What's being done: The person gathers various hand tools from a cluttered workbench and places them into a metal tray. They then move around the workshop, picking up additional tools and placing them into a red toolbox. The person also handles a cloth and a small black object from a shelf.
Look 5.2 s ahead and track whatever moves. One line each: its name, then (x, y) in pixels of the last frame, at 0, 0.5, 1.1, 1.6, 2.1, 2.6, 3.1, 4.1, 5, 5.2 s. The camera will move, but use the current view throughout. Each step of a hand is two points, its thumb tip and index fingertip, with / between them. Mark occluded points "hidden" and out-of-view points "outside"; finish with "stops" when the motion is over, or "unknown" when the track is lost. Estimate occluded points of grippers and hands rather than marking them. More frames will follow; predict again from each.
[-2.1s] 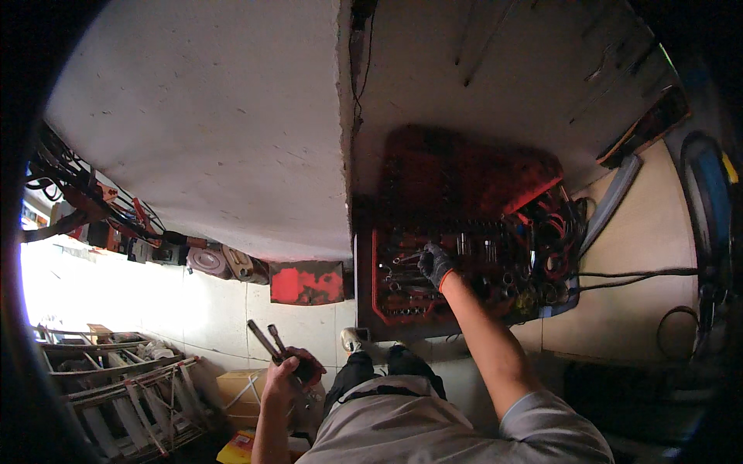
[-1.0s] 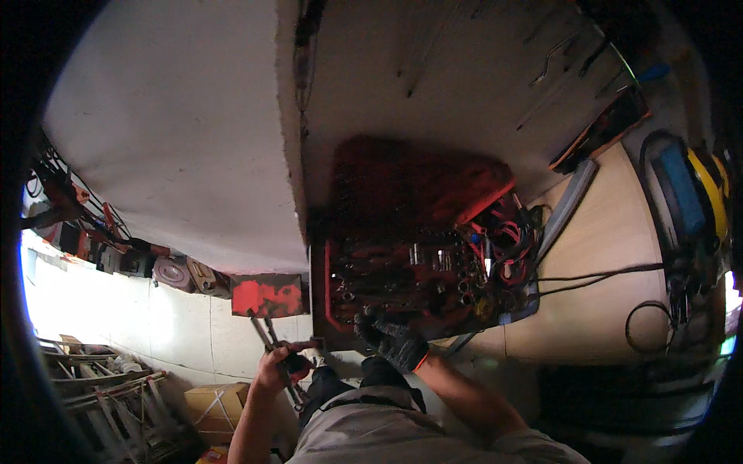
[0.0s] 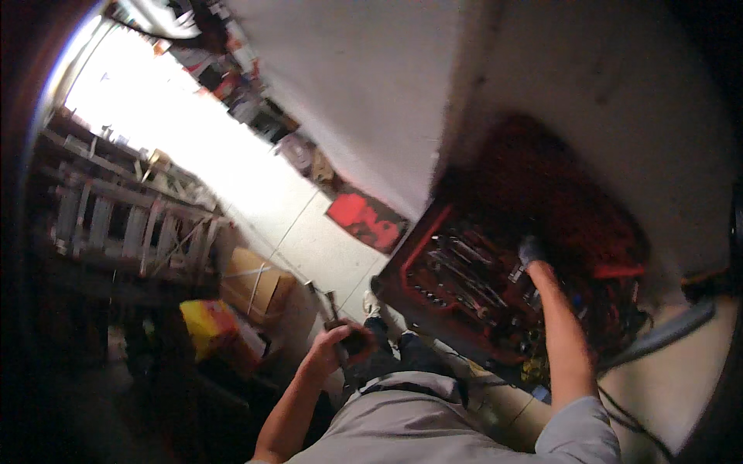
bunch of long metal wrenches: (332, 324) (360, 306) (416, 308) (431, 320) (472, 258) (461, 259) (461, 259) hidden hidden hidden
red and black tool with a thin metal shaft: (355, 342) (382, 318) (482, 330) (491, 366) (493, 378) (487, 369) (391, 303) (198, 163) (142, 109) (144, 104)
left hand: (341, 329)/(366, 336) (372, 298)/(392, 299) (432, 319)/(440, 306) (439, 327)/(439, 326) (490, 283)/(495, 276) (482, 290)/(489, 281) (327, 333)/(329, 329) (195, 169)/(201, 169) (144, 109)/(141, 112) (144, 102)/(141, 105)
right hand: (517, 235)/(518, 225) (441, 288)/(439, 284) (496, 331)/(483, 321) (499, 371)/(494, 364) (507, 378)/(500, 370) (498, 371)/(491, 363) (403, 296)/(388, 292) (195, 161)/(196, 161) (142, 104)/(143, 107) (144, 102)/(145, 105)

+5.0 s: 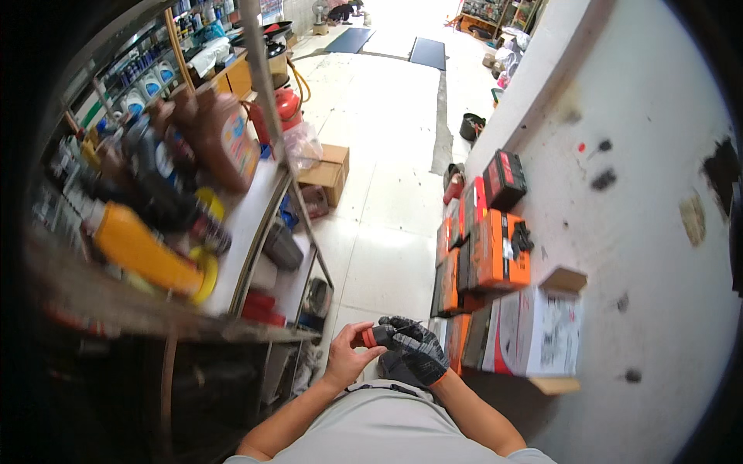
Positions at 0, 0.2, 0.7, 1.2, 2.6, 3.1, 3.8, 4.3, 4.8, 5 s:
red and black tool with a thin metal shaft: (380, 335) (399, 252) (415, 121) (407, 68) (295, 33) (263, 27) (226, 36) (207, 43) hidden hidden
left hand: (382, 350)/(372, 326) (404, 261)/(393, 242) (423, 120)/(411, 113) (412, 62)/(404, 62) (284, 35)/(282, 38) (225, 36)/(223, 38) (194, 51)/(191, 52) (184, 47)/(183, 44) (176, 53)/(173, 53) (175, 54)/(172, 55)
right hand: (395, 338)/(389, 324) (405, 251)/(398, 245) (417, 132)/(411, 124) (410, 73)/(408, 73) (294, 32)/(293, 33) (261, 26)/(259, 28) (226, 36)/(225, 38) (210, 43)/(206, 44) (191, 56)/(189, 58) (192, 59)/(191, 60)

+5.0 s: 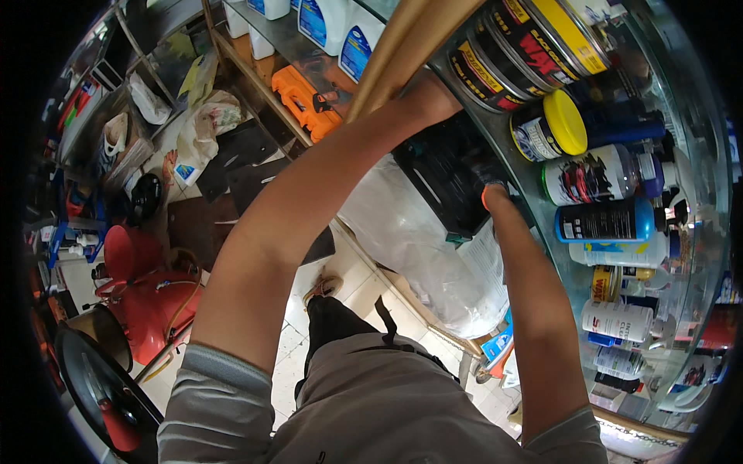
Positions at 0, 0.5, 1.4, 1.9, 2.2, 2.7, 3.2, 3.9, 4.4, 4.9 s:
black plastic case with green latches: (446, 169) (446, 171) (482, 206) hidden hidden hidden hidden hidden hidden hidden
left hand: (467, 92)/(472, 77) (472, 93)/(477, 75) (376, 392)/(386, 390) (357, 403)/(359, 399) (366, 446)/(367, 442) outside outside outside outside outside
right hand: (468, 183)/(478, 180) (473, 196)/(477, 188) (386, 414)/(392, 413) outside outside (245, 456)/(236, 448) outside outside outside unknown

